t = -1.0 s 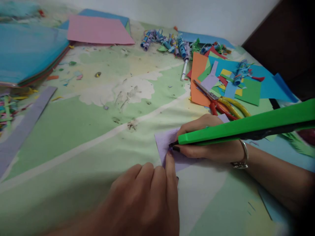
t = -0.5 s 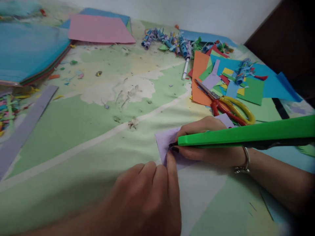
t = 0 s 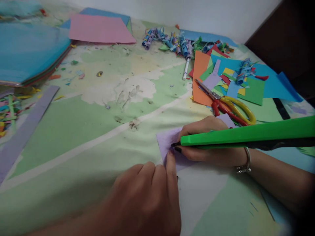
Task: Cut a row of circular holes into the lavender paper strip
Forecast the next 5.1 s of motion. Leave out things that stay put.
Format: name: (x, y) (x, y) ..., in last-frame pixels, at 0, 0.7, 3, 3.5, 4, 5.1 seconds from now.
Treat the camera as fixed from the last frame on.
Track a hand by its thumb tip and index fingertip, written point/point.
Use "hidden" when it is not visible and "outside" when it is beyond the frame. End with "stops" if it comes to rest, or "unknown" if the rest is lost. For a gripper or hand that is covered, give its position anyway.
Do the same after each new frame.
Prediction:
lavender paper strip with holes: (183, 139) (183, 139) (192, 147) (188, 122) (182, 135) (182, 134)
green utility knife: (249, 136) (246, 135) (311, 113) (310, 136) (265, 118) (246, 136)
left hand: (162, 179)/(174, 162) (163, 180)/(175, 162) (172, 158)/(177, 136) (171, 150)/(164, 146) (166, 158)/(162, 145) (161, 152)/(154, 138)
right hand: (180, 145)/(182, 150) (179, 145)/(182, 150) (214, 96)/(215, 122) (209, 128)/(207, 133) (180, 142)/(191, 148) (178, 156)/(180, 159)

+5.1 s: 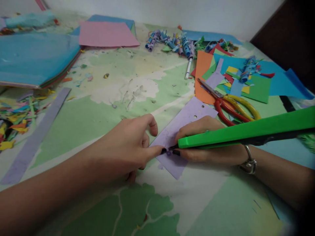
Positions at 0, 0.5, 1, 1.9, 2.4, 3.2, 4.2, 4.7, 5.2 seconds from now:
lavender paper strip with holes: (183, 131) (181, 132) (181, 131) (181, 132) (180, 132) (180, 131) hidden hidden (164, 128)
green utility knife: (246, 132) (240, 136) (238, 139) (238, 137) (237, 143) (244, 144) (244, 140) (248, 135) (246, 140)
left hand: (163, 149)/(157, 135) (162, 151)/(152, 150) (163, 151)/(150, 151) (162, 153)/(151, 150) (161, 152)/(151, 150) (164, 150)/(153, 149) unknown

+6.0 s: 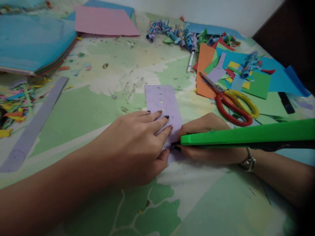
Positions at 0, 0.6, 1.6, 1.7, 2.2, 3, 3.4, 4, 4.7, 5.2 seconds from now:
lavender paper strip with holes: (166, 121) (166, 120) (166, 121) (166, 121) (166, 121) (166, 121) (166, 119) (166, 115) (166, 112) (201, 67)
left hand: (168, 147)/(174, 128) (168, 148)/(173, 129) (168, 148)/(173, 128) (166, 147)/(172, 127) (167, 148)/(173, 127) (168, 148)/(173, 128) (172, 139)/(163, 93) (159, 117)/(162, 99) (163, 112)/(161, 92) (192, 111)/(188, 96)
right hand: (182, 144)/(179, 149) (183, 140)/(180, 147) (182, 142)/(185, 148) (180, 144)/(184, 149) (182, 147)/(184, 150) (183, 145)/(185, 149) (190, 113)/(189, 115) (192, 100)/(193, 94) (165, 71)/(169, 68) unknown

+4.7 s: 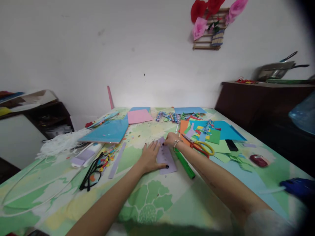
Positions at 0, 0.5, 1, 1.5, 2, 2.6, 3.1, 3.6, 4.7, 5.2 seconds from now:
lavender paper strip with holes: (165, 155) (169, 140) (170, 138) (171, 140) (174, 138) (173, 138) (176, 135) (178, 180) (185, 181) (186, 181)
left hand: (163, 154)/(162, 146) (169, 151)/(170, 147) (171, 155)/(170, 152) (169, 154)/(170, 151) (166, 150)/(170, 152) (170, 158)/(173, 158) (170, 157)/(172, 156) (165, 148)/(168, 149) (174, 161)/(174, 159) (175, 162)/(176, 159)
right hand: (163, 137)/(166, 135) (175, 137)/(174, 137) (175, 156)/(175, 158) (174, 158)/(174, 162) (175, 157)/(175, 160) (175, 159)/(175, 161) (177, 155)/(177, 159) (179, 155)/(173, 152) (177, 154)/(177, 148) (178, 153)/(177, 148)

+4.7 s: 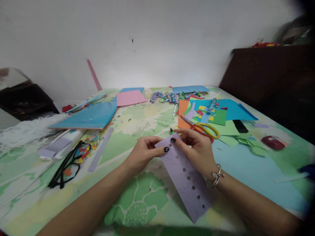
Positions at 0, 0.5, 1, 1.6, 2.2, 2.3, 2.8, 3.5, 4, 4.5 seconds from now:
lavender paper strip with holes: (184, 174) (185, 175) (177, 157) (181, 153) (162, 186) (159, 186) (172, 179) (168, 167) (165, 163) (163, 160)
scissors with red and yellow handles: (196, 128) (196, 128) (196, 128) (194, 127) (195, 128) (195, 128) (195, 128) (184, 126) (172, 139) (169, 141)
left hand: (169, 149)/(169, 145) (171, 151)/(172, 146) (163, 139)/(163, 137) (158, 134)/(161, 136) (155, 150)/(155, 146) (155, 150)/(165, 143) (159, 145)/(169, 135) (153, 131)/(156, 125) (141, 123)/(146, 121) (139, 121)/(144, 119)
right hand: (174, 139)/(174, 132) (175, 138)/(174, 131) (172, 146)/(163, 136) (194, 128)/(189, 123) (195, 131)/(197, 129) (196, 130)/(197, 128) (200, 127)/(203, 123) (184, 136)/(182, 118) (175, 148)/(174, 130) (174, 148)/(171, 131)

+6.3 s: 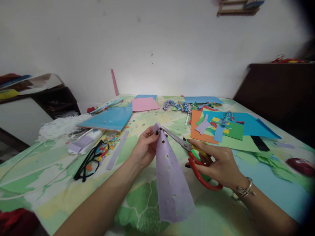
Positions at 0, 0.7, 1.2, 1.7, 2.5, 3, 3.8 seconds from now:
lavender paper strip with holes: (171, 176) (171, 173) (172, 170) (158, 175) (132, 183) (135, 182) (168, 166)

